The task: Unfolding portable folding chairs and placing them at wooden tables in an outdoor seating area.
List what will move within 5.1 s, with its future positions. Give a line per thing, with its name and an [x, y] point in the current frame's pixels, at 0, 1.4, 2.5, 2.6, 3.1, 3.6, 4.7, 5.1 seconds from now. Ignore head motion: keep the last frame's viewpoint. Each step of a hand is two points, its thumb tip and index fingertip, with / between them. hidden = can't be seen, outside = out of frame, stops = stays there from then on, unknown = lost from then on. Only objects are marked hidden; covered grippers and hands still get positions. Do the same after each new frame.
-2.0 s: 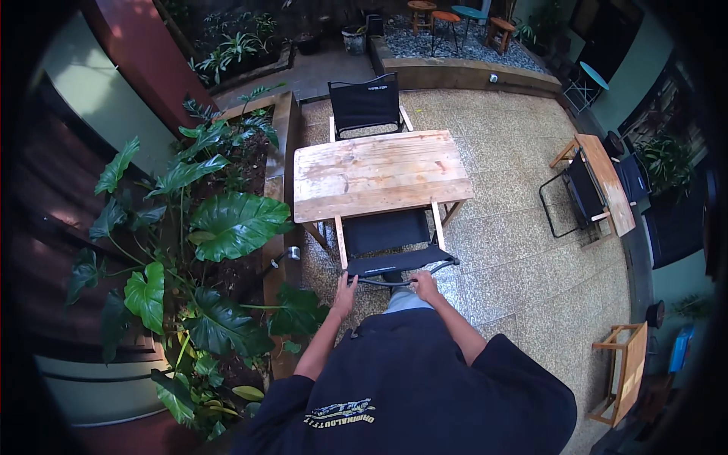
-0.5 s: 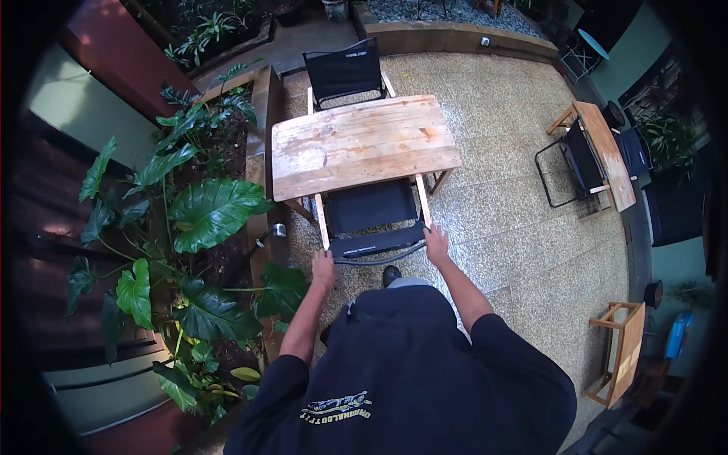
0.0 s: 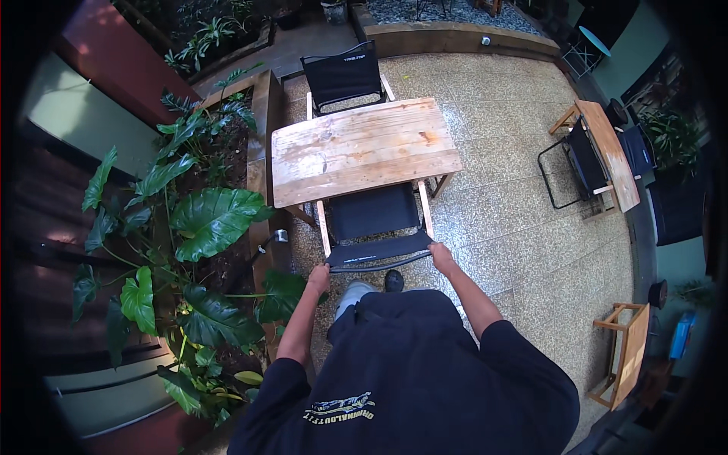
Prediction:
black folding chair with wooden armrests: [377, 226] [375, 247] stops
left hand: [327, 266]/[327, 268] [450, 314]/[463, 322] [505, 425]/[507, 435] [513, 419]/[516, 428] [561, 433]/[558, 445] [576, 450]/outside outside outside
right hand: [434, 253]/[428, 250] [449, 396]/[473, 396] outside outside outside outside outside outside

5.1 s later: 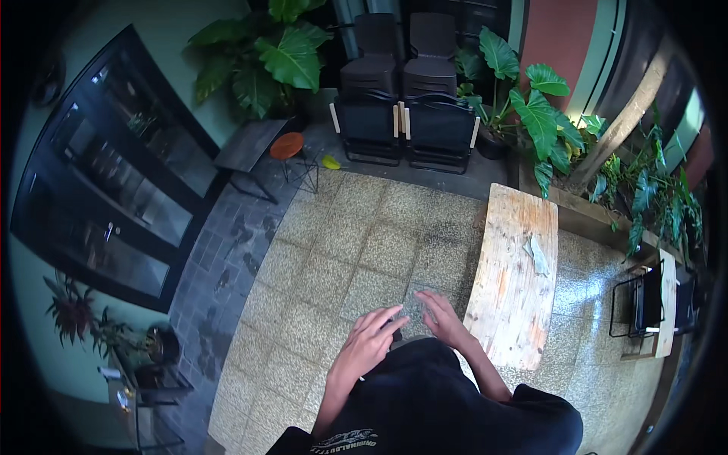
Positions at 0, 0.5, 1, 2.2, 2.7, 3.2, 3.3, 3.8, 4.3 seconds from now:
black folding chair with wooden armrests: [439, 134] [439, 134] [439, 134] [443, 132] [445, 145] [446, 157] [442, 161] [404, 170] [373, 191]
left hand: [389, 337]/[406, 318] [358, 229]/[369, 214] [358, 150]/[368, 143] [431, 120]/[433, 116] [423, 133]/[428, 135] [432, 133]/[434, 137] [430, 134]/[431, 138] [411, 143]/[414, 151] [386, 159]/[381, 162]
right hand: [423, 316]/[416, 294] [378, 203]/[374, 181] [394, 143]/[395, 125] [426, 100]/[435, 94] [423, 94]/[435, 97] [425, 113]/[438, 116] [425, 119]/[439, 122] [403, 151]/[419, 156] [380, 171]/[377, 179]

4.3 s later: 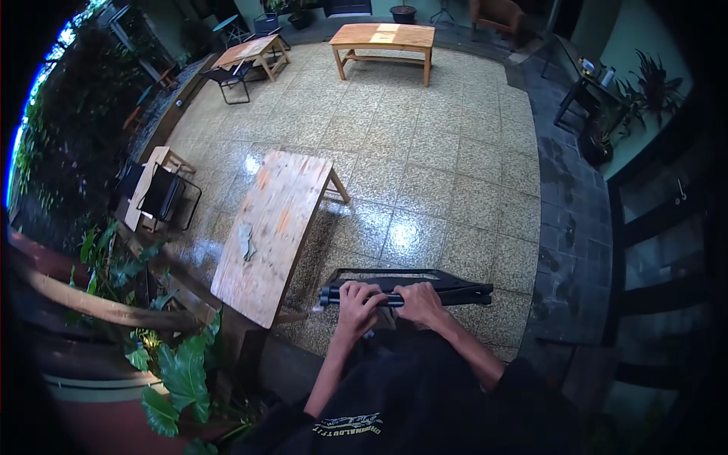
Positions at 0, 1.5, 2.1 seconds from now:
black folding chair with wooden armrests: [404, 292] [499, 99] [500, 60]
left hand: [379, 305]/[384, 294] [476, 93]/[480, 78] [495, 49]/[499, 44]
right hand: [392, 306]/[397, 299] [499, 84]/[506, 87] [498, 44]/[501, 42]

